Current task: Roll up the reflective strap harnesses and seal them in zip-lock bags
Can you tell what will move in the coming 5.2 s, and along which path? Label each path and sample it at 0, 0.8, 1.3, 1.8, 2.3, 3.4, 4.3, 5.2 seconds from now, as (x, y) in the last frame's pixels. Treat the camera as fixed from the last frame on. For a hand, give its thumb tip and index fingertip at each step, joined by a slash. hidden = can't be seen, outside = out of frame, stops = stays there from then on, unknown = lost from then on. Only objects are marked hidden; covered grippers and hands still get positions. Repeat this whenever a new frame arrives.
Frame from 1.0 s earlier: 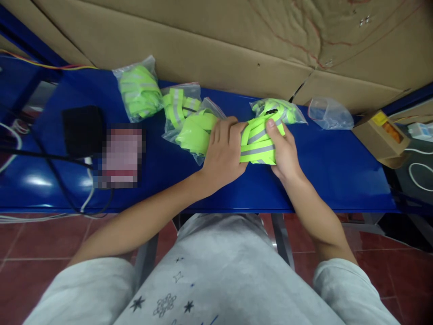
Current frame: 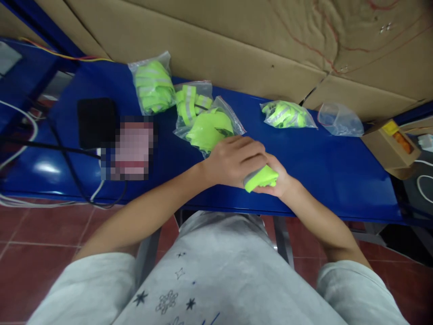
neon yellow reflective strap harness: (260, 176) (266, 146) (264, 148) (270, 151) (271, 160) (269, 156) (259, 147) (248, 131)
clear zip-lock bag: (340, 120) (340, 120) (340, 120) (340, 120) (340, 120) hidden (283, 80) (245, 96)
left hand: (271, 180)/(264, 164) (261, 147)/(264, 128) (269, 154)/(262, 111) (267, 134)/(274, 124) (274, 171)/(284, 136) (279, 168)/(278, 152) (273, 153)/(269, 135) (255, 114)/(258, 123)
right hand: (252, 140)/(248, 158) (259, 144)/(263, 124) (251, 145)/(252, 135) (262, 149)/(262, 131) (267, 156)/(258, 135) unknown

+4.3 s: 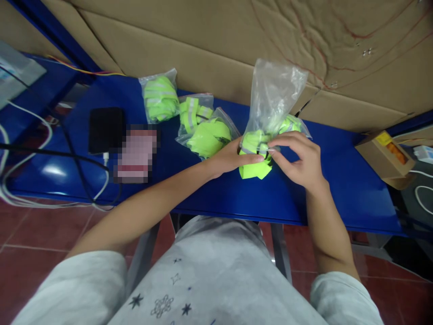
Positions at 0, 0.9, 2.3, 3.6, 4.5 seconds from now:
neon yellow reflective strap harness: (255, 155) (245, 140) (271, 132) (255, 134) (251, 133)
clear zip-lock bag: (273, 97) (240, 109) (213, 102) (225, 111) (234, 125)
left hand: (267, 161)/(265, 144) (250, 125)/(255, 133) (249, 131)/(254, 113) (259, 143)/(260, 133) (258, 141)/(261, 137)
right hand: (270, 152)/(268, 147) (245, 165)/(242, 144) (283, 139)/(274, 122) (264, 144)/(266, 129) (265, 143)/(277, 120)

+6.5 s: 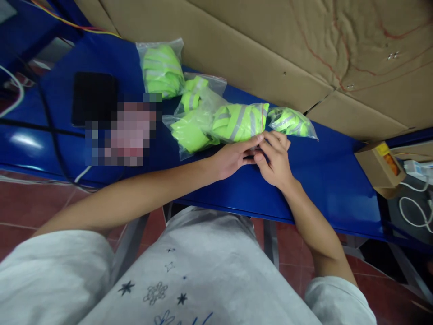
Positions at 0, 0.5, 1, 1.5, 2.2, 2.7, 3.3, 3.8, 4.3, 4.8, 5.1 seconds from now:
neon yellow reflective strap harness: (240, 123) (258, 129) (249, 122) (246, 117) (272, 161) (257, 157) (258, 160) (256, 160) (263, 164) (263, 169) (263, 174)
clear zip-lock bag: (235, 120) (242, 115) (253, 108) (249, 117) (272, 158) (257, 155) (259, 158) (256, 158) (263, 161) (263, 167) (262, 171)
left hand: (266, 135)/(267, 142) (272, 155)/(272, 140) (278, 151)/(273, 137) (268, 126)/(270, 136) (282, 137)/(276, 99) (267, 117)/(266, 131) (270, 122)/(268, 134) (267, 132)/(267, 131) (275, 135)/(274, 136) (275, 142)/(277, 141) (276, 147)/(278, 145)
right hand: (257, 154)/(251, 143) (275, 136)/(283, 126) (282, 149)/(272, 147) (291, 144)/(284, 135) (309, 134)/(296, 138) (289, 131)/(288, 144) (289, 136)/(287, 143) (286, 136)/(285, 139) (284, 136)/(286, 142) (279, 144)/(282, 147) (276, 148)/(279, 150)

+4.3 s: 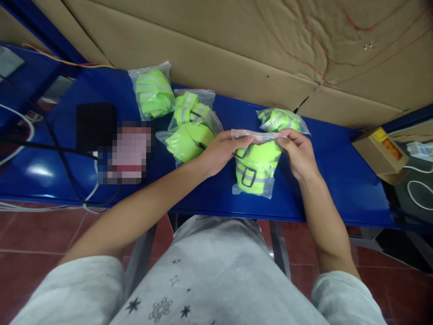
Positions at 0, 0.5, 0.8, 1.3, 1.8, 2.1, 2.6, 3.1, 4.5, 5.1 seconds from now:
neon yellow reflective strap harness: (256, 166) (257, 171) (258, 176) (256, 171) (256, 176) (255, 180) (257, 180) (258, 189) (270, 160) (248, 114)
clear zip-lock bag: (256, 163) (257, 169) (257, 173) (255, 170) (256, 175) (254, 178) (256, 178) (257, 187) (270, 160) (248, 116)
left hand: (262, 138)/(263, 138) (263, 145)/(266, 143) (265, 149)/(269, 146) (260, 137)/(265, 141) (263, 144)/(256, 147) (263, 148)/(257, 150) (270, 168)/(267, 156) (270, 182)/(267, 174) (275, 166)/(269, 153) (242, 123)/(224, 94)
right hand: (274, 137)/(277, 141) (270, 145)/(274, 147) (268, 149)/(271, 150) (271, 146)/(271, 145) (268, 151)/(271, 152) (266, 156)/(268, 156) (265, 156)/(268, 156) (263, 161)/(265, 161) (292, 128)/(292, 130) (286, 127)/(289, 124)

